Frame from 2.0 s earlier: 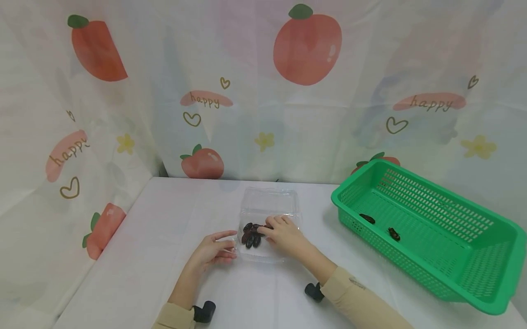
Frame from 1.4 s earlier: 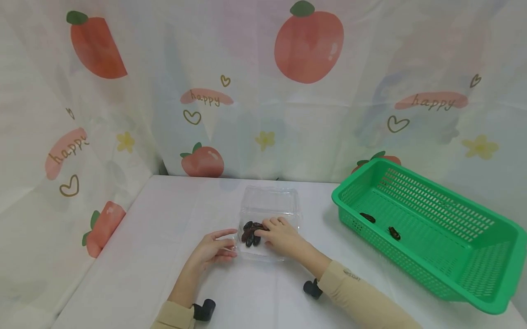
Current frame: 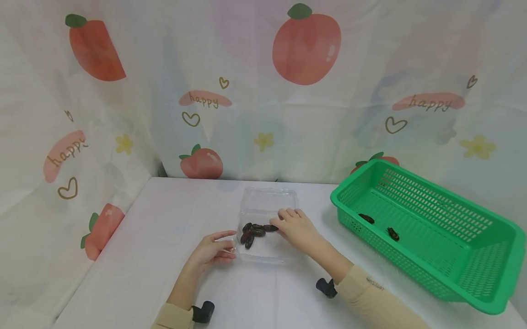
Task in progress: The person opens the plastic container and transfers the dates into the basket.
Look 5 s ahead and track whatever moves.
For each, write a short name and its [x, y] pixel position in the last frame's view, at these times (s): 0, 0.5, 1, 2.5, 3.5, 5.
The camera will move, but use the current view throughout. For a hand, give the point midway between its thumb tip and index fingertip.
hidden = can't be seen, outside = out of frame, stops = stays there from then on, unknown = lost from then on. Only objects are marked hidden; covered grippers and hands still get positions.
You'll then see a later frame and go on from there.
dark brown date: [271, 228] [303, 215] [337, 213] [398, 229] hidden hidden
right hand: [284, 228] [314, 216] [348, 214] [405, 232] [403, 231] [292, 222]

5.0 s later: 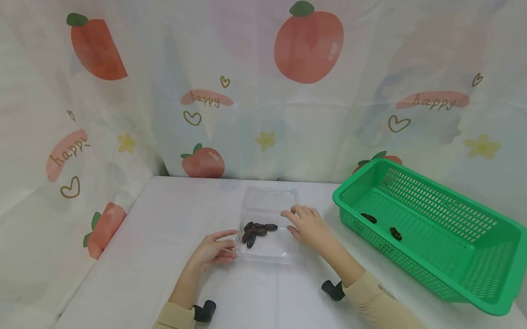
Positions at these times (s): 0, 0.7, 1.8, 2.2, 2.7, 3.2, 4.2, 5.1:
dark brown date: [251, 241] [251, 241] [252, 244] [252, 243] [259, 235] [283, 223] [355, 210] [409, 224]
right hand: [294, 221] [266, 235] [265, 243] [265, 240] [274, 233] [298, 224] [367, 213] [418, 226]

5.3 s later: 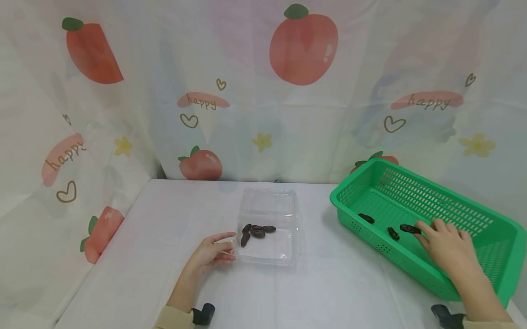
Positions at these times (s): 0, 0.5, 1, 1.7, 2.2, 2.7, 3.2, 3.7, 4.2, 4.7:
dark brown date: [410, 228] [412, 237] [421, 253] stops
right hand: [419, 230] [424, 238] [424, 237] [361, 215] [310, 223] [280, 232] [272, 234] stops

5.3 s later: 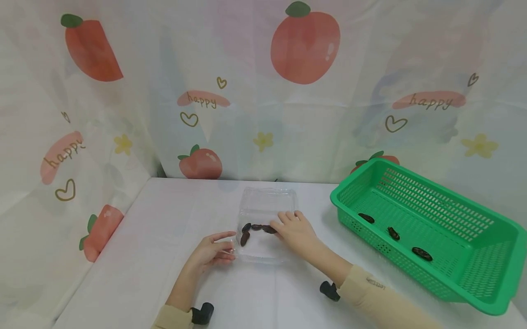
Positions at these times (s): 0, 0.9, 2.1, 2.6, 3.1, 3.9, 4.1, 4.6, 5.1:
dark brown date: [269, 229] [321, 202] [381, 213] [381, 220] [383, 229] stops
right hand: [285, 230] [336, 205] [393, 217] [392, 223] [393, 222] [341, 205] [318, 208] [277, 222] [261, 234]

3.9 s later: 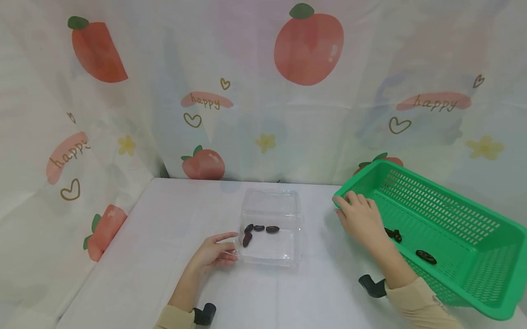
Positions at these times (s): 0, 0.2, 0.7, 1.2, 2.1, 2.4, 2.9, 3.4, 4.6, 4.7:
reddish brown date: [247, 239] [247, 239] [247, 239] [247, 239] [250, 242] [251, 242] [254, 236] [269, 228] [342, 208] [349, 208]
right hand: [344, 206] [321, 209] [280, 223] [264, 235] [261, 239] [262, 239] [266, 234] [283, 228] [354, 210] [362, 210]

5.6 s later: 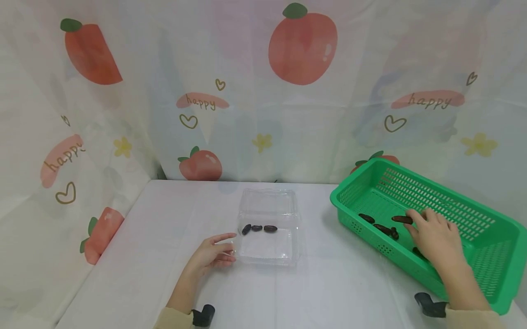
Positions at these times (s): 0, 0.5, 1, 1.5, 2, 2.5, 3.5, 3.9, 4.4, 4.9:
reddish brown date: [402, 219] [407, 228] [406, 238] stops
right hand: [411, 220] [417, 230] [420, 234] [410, 224] [361, 213] [309, 219] [283, 230] stops

